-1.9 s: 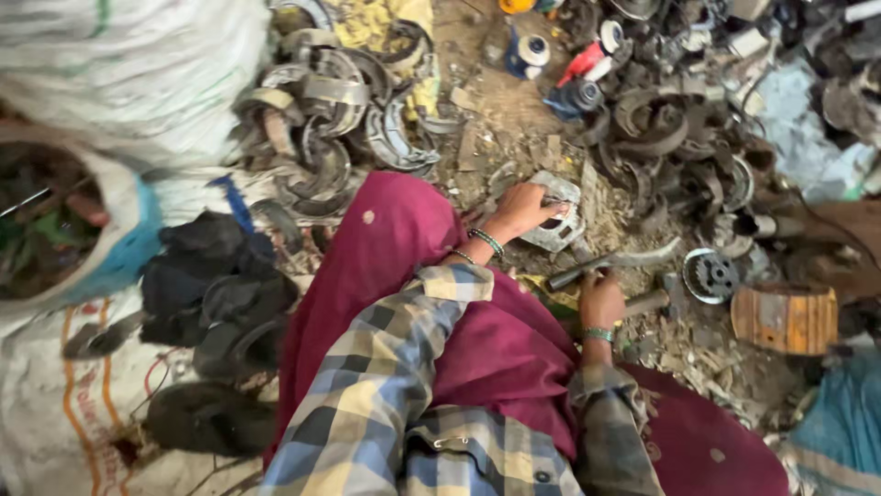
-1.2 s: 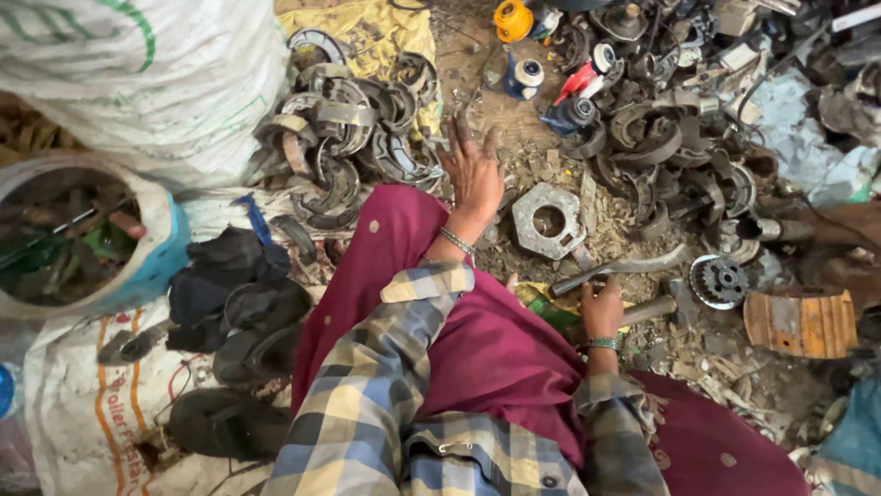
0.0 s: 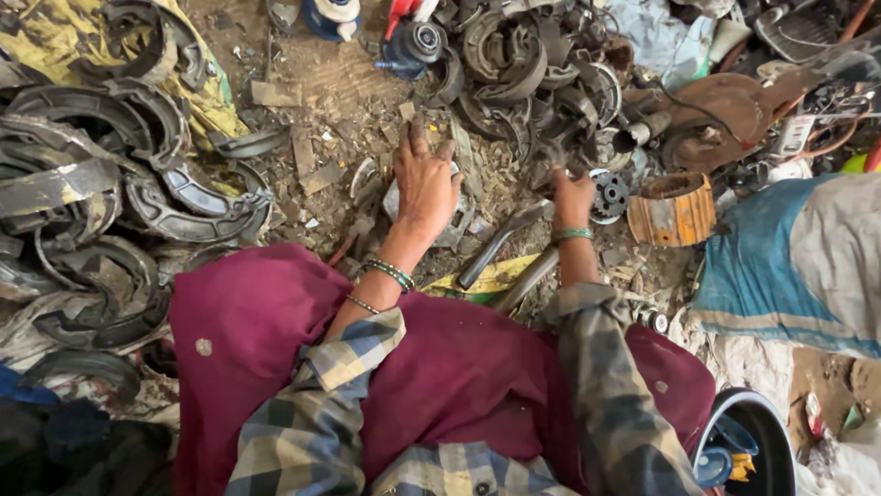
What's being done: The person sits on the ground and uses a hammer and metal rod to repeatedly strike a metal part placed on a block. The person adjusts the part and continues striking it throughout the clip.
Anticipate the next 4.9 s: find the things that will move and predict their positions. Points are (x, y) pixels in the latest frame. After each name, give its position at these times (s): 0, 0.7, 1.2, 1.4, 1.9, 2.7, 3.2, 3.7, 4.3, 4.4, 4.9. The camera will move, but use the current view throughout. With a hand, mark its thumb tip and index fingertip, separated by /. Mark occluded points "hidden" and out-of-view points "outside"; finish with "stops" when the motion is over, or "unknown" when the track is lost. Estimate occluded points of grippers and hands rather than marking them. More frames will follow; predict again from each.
wooden-handled hammer: (530, 280) (530, 280) (530, 280) (530, 280) (530, 280) (538, 263) (545, 254) (553, 253) (559, 261) (558, 257) (488, 228)
curved brake shoe: (562, 160) (498, 254) (461, 211) (462, 214) (485, 222) (439, 167) (452, 222) (429, 182) (421, 179) (426, 184) (425, 189)
left hand: (460, 177)/(448, 143) (491, 236)/(489, 225) (477, 227)/(458, 207) (484, 222)/(449, 186) (491, 259)/(497, 197) (434, 199)/(430, 180) (444, 257)/(461, 234) (431, 207)/(424, 182) (415, 215)/(413, 193) (412, 212)/(418, 196) (412, 222)/(414, 222)
right hand: (551, 144)/(558, 143) (514, 257)/(495, 261) (530, 246)/(506, 241) (520, 245)/(508, 231) (524, 246)/(520, 235) (533, 225)/(541, 216) (524, 233)/(518, 239) (516, 228)/(518, 235) (530, 233)/(524, 234) (522, 242)/(521, 240) (463, 258)/(485, 234)

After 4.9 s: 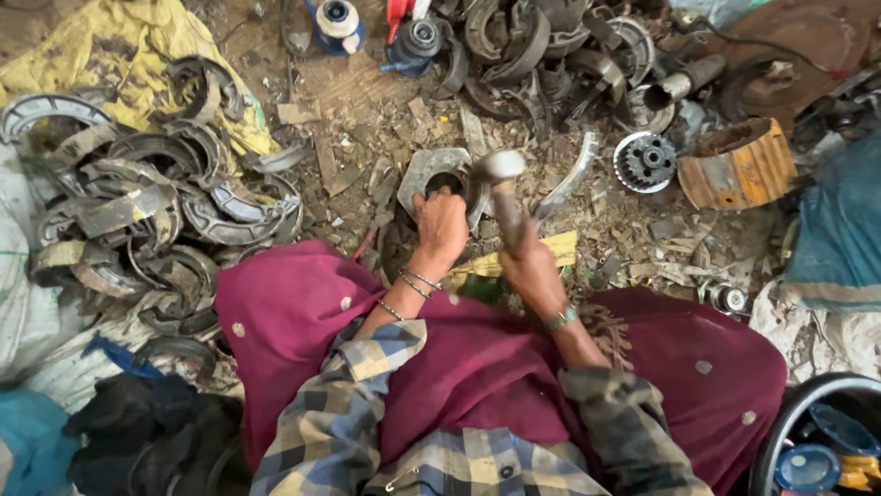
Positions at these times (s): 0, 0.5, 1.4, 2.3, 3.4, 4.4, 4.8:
wooden-handled hammer: (507, 209) (716, 212) (542, 199) (782, 174) (695, 180) (508, 207) (791, 187)
left hand: (455, 215)/(457, 215) (462, 216)/(462, 213) (456, 205)/(460, 206) (461, 210)/(464, 212) (468, 206)/(465, 203) (462, 202)/(463, 202) (469, 205)/(465, 199)
right hand: (505, 245)/(527, 219) (611, 219)/(662, 207) (524, 241)/(543, 225) (681, 178)/(779, 177) (620, 210)/(657, 194) (522, 230)/(550, 213) (692, 187)/(748, 180)

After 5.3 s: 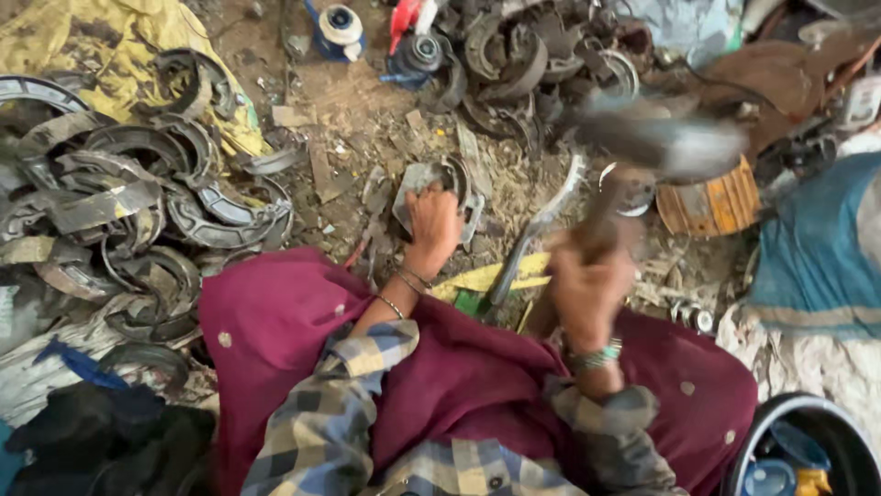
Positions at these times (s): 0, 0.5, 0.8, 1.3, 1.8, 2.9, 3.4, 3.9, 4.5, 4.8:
wooden-handled hammer: (613, 207) (498, 227) (494, 233) (570, 213) (513, 221) (566, 199) (786, 231) (607, 200) (496, 216) (713, 209)
curved brake shoe: (457, 176) (451, 185) (449, 178) (454, 167) (453, 169) (455, 170) (453, 165) (436, 165) (451, 179) (455, 176)
left hand: (460, 214)/(451, 209) (446, 204)/(448, 207) (434, 209)/(436, 212) (456, 206)/(452, 198) (447, 202)/(448, 201) (453, 204)/(451, 207) (452, 207)/(449, 203) (453, 195)/(447, 191) (450, 216)/(451, 217) (456, 218)/(455, 219)
right hand: (571, 240)/(610, 221) (493, 268)/(512, 252) (490, 270)/(508, 251) (534, 240)/(565, 224) (506, 251)/(522, 237) (531, 214)/(549, 219) (714, 217)/(766, 223) (567, 227)/(601, 215) (490, 249)/(508, 225) (628, 223)/(698, 210)

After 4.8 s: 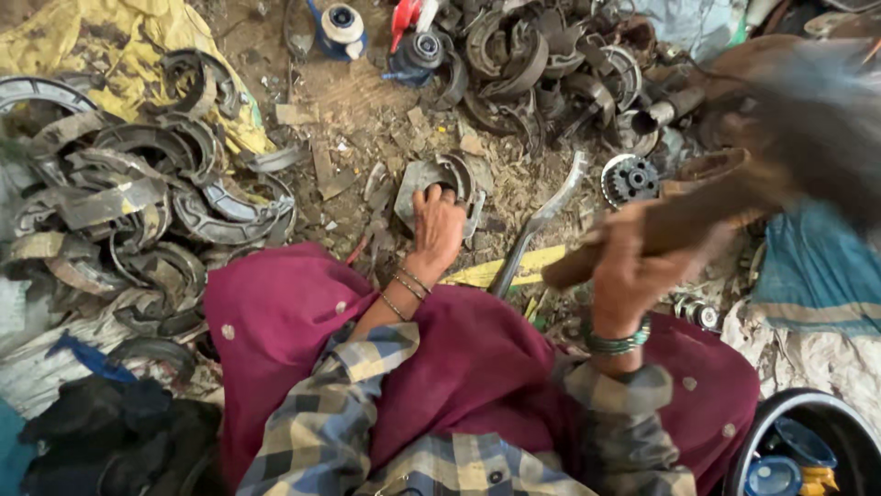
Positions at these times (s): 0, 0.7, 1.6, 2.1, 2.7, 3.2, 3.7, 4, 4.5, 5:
wooden-handled hammer: (716, 204) (581, 223) (558, 233) (557, 234) (558, 234) (566, 215) (523, 218) (716, 219) (626, 199) (518, 211)
left hand: (459, 215)/(458, 216) (457, 191)/(447, 166) (442, 196)/(448, 178) (449, 212)/(435, 186) (445, 210)/(444, 205) (446, 219)/(449, 216) (450, 210)/(450, 214) (452, 218)/(451, 221) (450, 211)/(451, 215) (443, 212)/(444, 215)
right hand: (630, 219)/(701, 205) (553, 243)/(575, 228) (542, 237)/(538, 242) (539, 237)/(539, 242) (542, 235)/(541, 238) (529, 238)/(556, 222) (504, 250)/(529, 230) (615, 233)/(667, 222) (574, 237)/(618, 213) (507, 247)/(528, 228)

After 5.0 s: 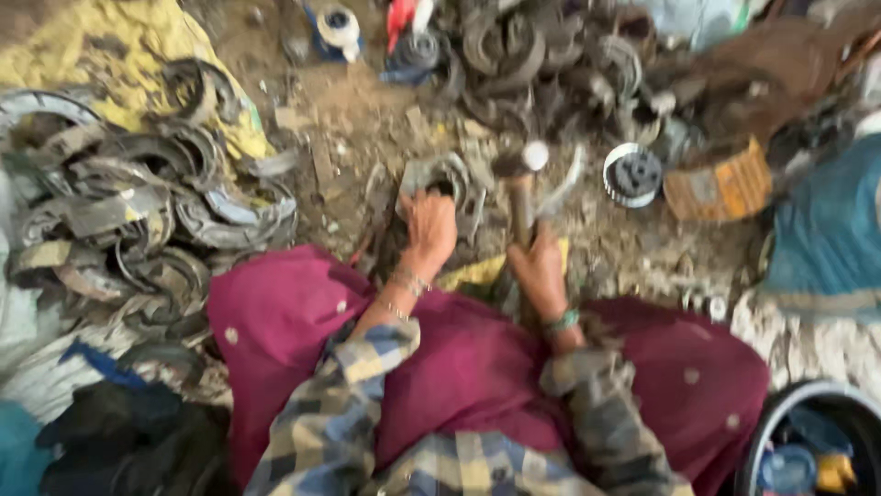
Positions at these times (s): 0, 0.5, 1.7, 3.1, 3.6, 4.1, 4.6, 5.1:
wooden-handled hammer: (520, 207) (594, 262) (592, 272) stops
curved flat metal rod: (553, 201) (553, 201) (548, 188) (469, 163) (470, 168) (491, 168) (493, 173) (492, 182)
left hand: (446, 210)/(447, 213) (449, 214)/(438, 205) (435, 153)/(432, 179) (462, 154)/(444, 190) (469, 153)/(453, 181) (458, 153)/(440, 183) (448, 152)/(428, 185) (444, 149)/(426, 179)
right hand: (511, 244)/(532, 224) (582, 240)/(576, 250) (507, 258)/(514, 258) (488, 276)/(502, 252) (493, 264)/(507, 244) (499, 265)/(508, 261) (494, 269)/(501, 265) (484, 278)/(492, 270)

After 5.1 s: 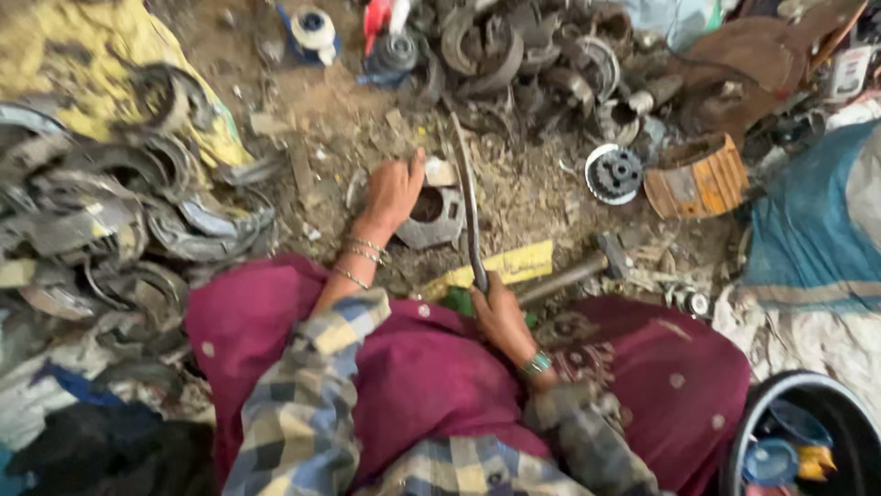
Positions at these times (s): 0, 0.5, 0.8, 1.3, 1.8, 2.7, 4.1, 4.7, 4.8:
curved flat metal rod: (467, 193) (458, 195) (720, 255) (727, 256) (731, 271) (597, 171) (480, 183) (534, 162) (630, 146)
right hand: (471, 279)/(478, 272) (463, 281)/(470, 278) (533, 278)/(535, 270) (534, 267)/(533, 260) (554, 271)/(551, 261) (528, 265)/(528, 267) (474, 261)/(484, 261) (507, 251)/(508, 264) (556, 250)/(552, 251)

